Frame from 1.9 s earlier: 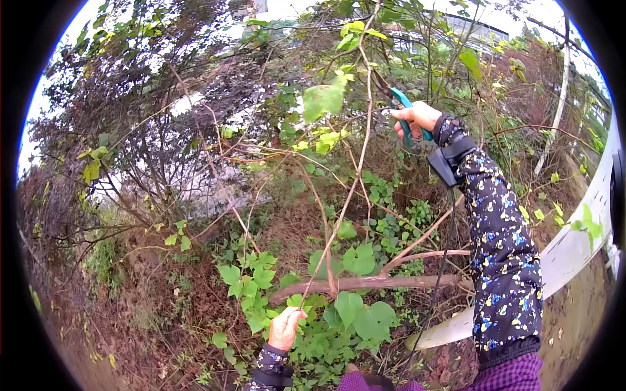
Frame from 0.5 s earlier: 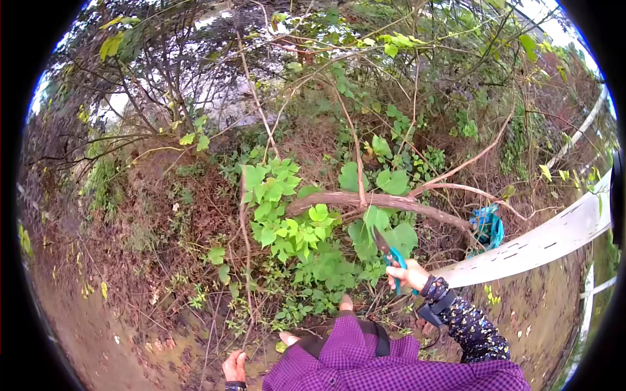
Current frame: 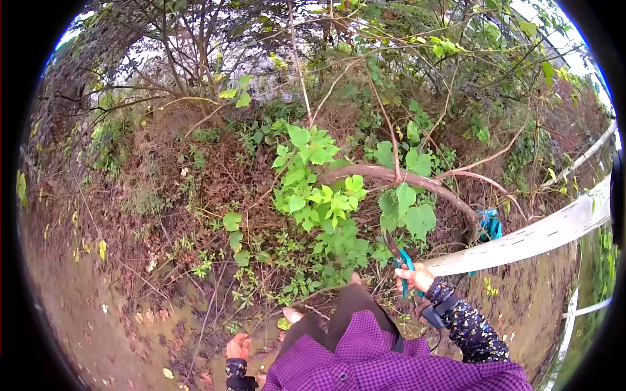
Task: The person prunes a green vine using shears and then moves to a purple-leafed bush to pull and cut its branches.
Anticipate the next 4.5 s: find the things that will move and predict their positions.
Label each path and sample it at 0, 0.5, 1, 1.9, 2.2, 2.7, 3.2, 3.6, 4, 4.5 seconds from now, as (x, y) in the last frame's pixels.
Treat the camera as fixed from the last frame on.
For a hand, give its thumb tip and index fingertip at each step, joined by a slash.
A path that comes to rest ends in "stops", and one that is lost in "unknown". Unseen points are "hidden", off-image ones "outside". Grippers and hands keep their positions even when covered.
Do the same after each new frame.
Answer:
teal pruning shears: (400, 257) (398, 214) (403, 142) (411, 130) (389, 93) (390, 43) (375, 44) (373, 39) (373, 49) (366, 99)
straight pale vine cane: hidden hidden (430, 48) (387, 26) (373, 14) (389, 17) (373, 18) (365, 17) (349, 20) (345, 80)
left hand: (248, 339)/(244, 335) (240, 283)/(240, 278) (339, 78)/(341, 80) (383, 66)/(390, 73) (348, 64)/(352, 75) (369, 77)/(371, 90) (349, 79)/(354, 92) (341, 80)/(344, 92) (312, 70)/(314, 83) (292, 127)/(295, 135)
right hand: (397, 267)/(397, 273) (396, 225)/(396, 230) (401, 149)/(398, 154) (410, 137)/(405, 140) (388, 102)/(382, 104) (387, 51)/(379, 53) (379, 53)/(364, 53) (378, 47)/(362, 50) (376, 55)/(373, 63) (368, 104)/(364, 112)

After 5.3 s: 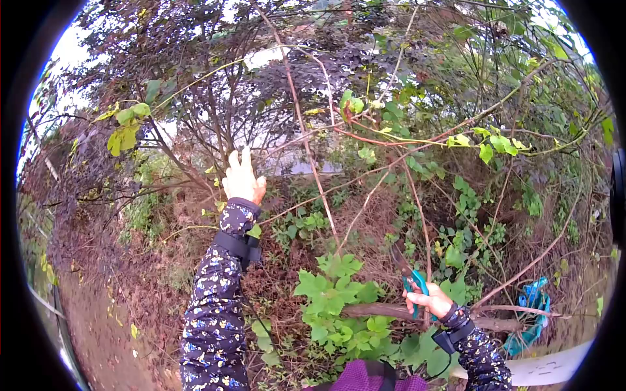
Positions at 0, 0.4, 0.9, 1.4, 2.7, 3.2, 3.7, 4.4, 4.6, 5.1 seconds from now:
teal pruning shears: (411, 277) (388, 267) (386, 275) (393, 208) (412, 102) (386, 102) (399, 107) (396, 298) (365, 329) (305, 348)
thin forked vine cane: (298, 139) (293, 156) (294, 172) (276, 155) (316, 123) (315, 144) (312, 141) (209, 293) (202, 333) hidden
left hand: (259, 174)/(245, 146) (262, 198)/(254, 187) (259, 249)/(266, 258) (270, 234)/(266, 204) (275, 177)/(263, 185) (283, 197)/(274, 204) (265, 188)/(257, 190) (206, 332)/(214, 340) (204, 368)/(212, 374) (246, 379)/(240, 371)
right hand: (410, 293)/(406, 294) (385, 284)/(380, 282) (383, 292)/(379, 289) (389, 228)/(382, 227) (407, 114)/(405, 126) (377, 110)/(384, 126) (398, 113)/(405, 130) (387, 324)/(386, 315) (356, 346)/(358, 348) (302, 365)/(309, 363)

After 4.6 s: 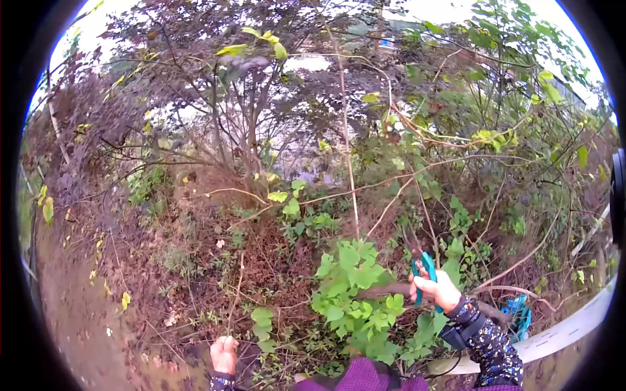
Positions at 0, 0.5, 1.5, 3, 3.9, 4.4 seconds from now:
teal pruning shears: (421, 262) (359, 296) (377, 304) (349, 303) (301, 288) (312, 287)
short brown vine twig: hidden (252, 221) (252, 221) (258, 260) (263, 281) (268, 275)
left hand: (231, 335)/(236, 343) (271, 352)/(264, 342) (316, 361)/(311, 357) (257, 271)/(253, 274) (262, 287)/(259, 292) (261, 274)/(257, 276)
right hand: (415, 276)/(412, 283) (359, 311)/(360, 313) (382, 313)/(381, 318) (351, 316)/(349, 316) (304, 297)/(305, 302) (317, 294)/(318, 303)

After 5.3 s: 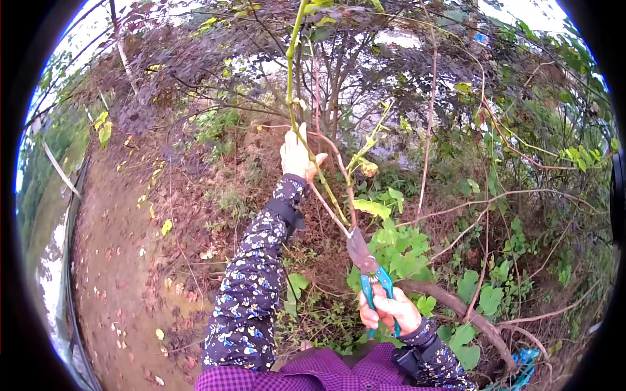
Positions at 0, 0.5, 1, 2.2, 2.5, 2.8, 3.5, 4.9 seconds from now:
teal pruning shears: (372, 276) (386, 264) (365, 257) (341, 249) (336, 245) (339, 257) (384, 349) (255, 301)
short brown vine twig: (329, 207) (329, 207) (329, 207) (310, 242) (312, 247) (310, 261) (336, 369) hidden
left hand: (323, 153)/(302, 121) (288, 156)/(287, 153) (293, 174)/(286, 188) (316, 249)/(314, 258) (318, 248)/(320, 259) (316, 258)/(314, 269) (332, 376)/(331, 371) (188, 307)/(182, 294)
right hand: (377, 295)/(365, 300) (386, 276)/(380, 284) (363, 268)/(359, 277) (341, 265)/(341, 262) (339, 261)/(342, 264) (342, 267)/(346, 273) (384, 361)/(388, 362) (250, 310)/(257, 313)

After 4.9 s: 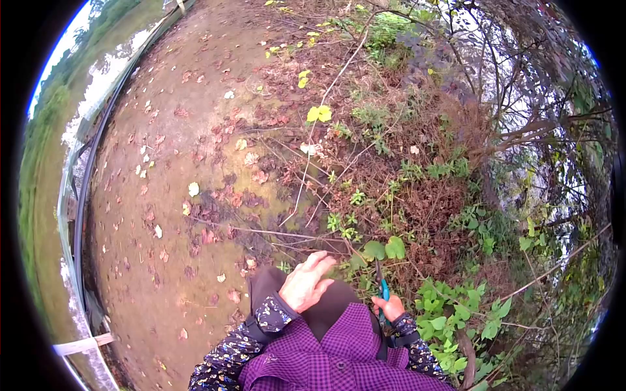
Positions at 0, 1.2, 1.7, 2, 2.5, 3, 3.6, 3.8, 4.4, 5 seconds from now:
teal pruning shears: (383, 288) (339, 154) (334, 135) (324, 136) (343, 172) (380, 275) (366, 273) (355, 255) (339, 222) (366, 162)
slender branched vine piece: (298, 195) (298, 195) (293, 143) (279, 137) (271, 151) (243, 172) hidden hidden hidden hidden
left hand: (330, 280)/(333, 259) (301, 175)/(296, 169) (311, 172)/(311, 171) (292, 172)/(294, 173) (280, 191)/(280, 192) (246, 211)/(246, 212) (267, 170)/(271, 165) (254, 151)/(258, 148) (273, 90)/(281, 94) (387, 63)/(387, 76)
right hand: (373, 295)/(374, 300) (331, 161)/(343, 160) (325, 141)/(332, 140) (318, 138)/(324, 143) (336, 179)/(341, 186) (373, 283)/(373, 287) (356, 279)/(358, 284) (345, 257)/(346, 264) (328, 223)/(329, 230) (355, 160)/(357, 170)

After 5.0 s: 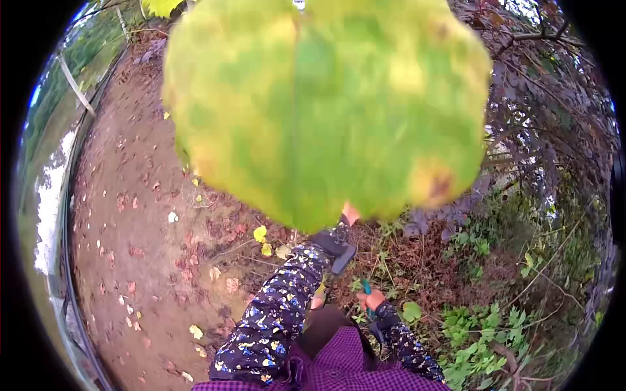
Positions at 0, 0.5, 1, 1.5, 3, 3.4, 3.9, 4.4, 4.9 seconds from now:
teal pruning shears: (367, 288) (371, 252) (387, 233) (333, 170) (335, 177) (283, 197) (291, 164) (320, 180) (323, 182)
pale vine branch with yellow leaves: (306, 191) (306, 191) (306, 191) (306, 191) (281, 225) (235, 237) (282, 233) stops
thin brown branch: (351, 199) (339, 185) (310, 198) (284, 203) hidden (267, 256) (276, 197) (266, 216) (264, 216)
left hand: (356, 183)/(355, 189) (343, 179)/(352, 186) (323, 205)/(325, 212) (298, 211)/(303, 220) (276, 237)/(275, 242) (245, 253)/(241, 251) (284, 218)/(283, 209) (261, 231)/(268, 235) (261, 229)/(269, 232)
right hand: (355, 293)/(361, 300) (358, 258)/(361, 262) (376, 241)/(381, 244) (332, 183)/(338, 166) (340, 190)/(351, 182) (284, 206)/(289, 209) (291, 180)/(297, 182) (325, 190)/(325, 175) (327, 197)/(324, 182)

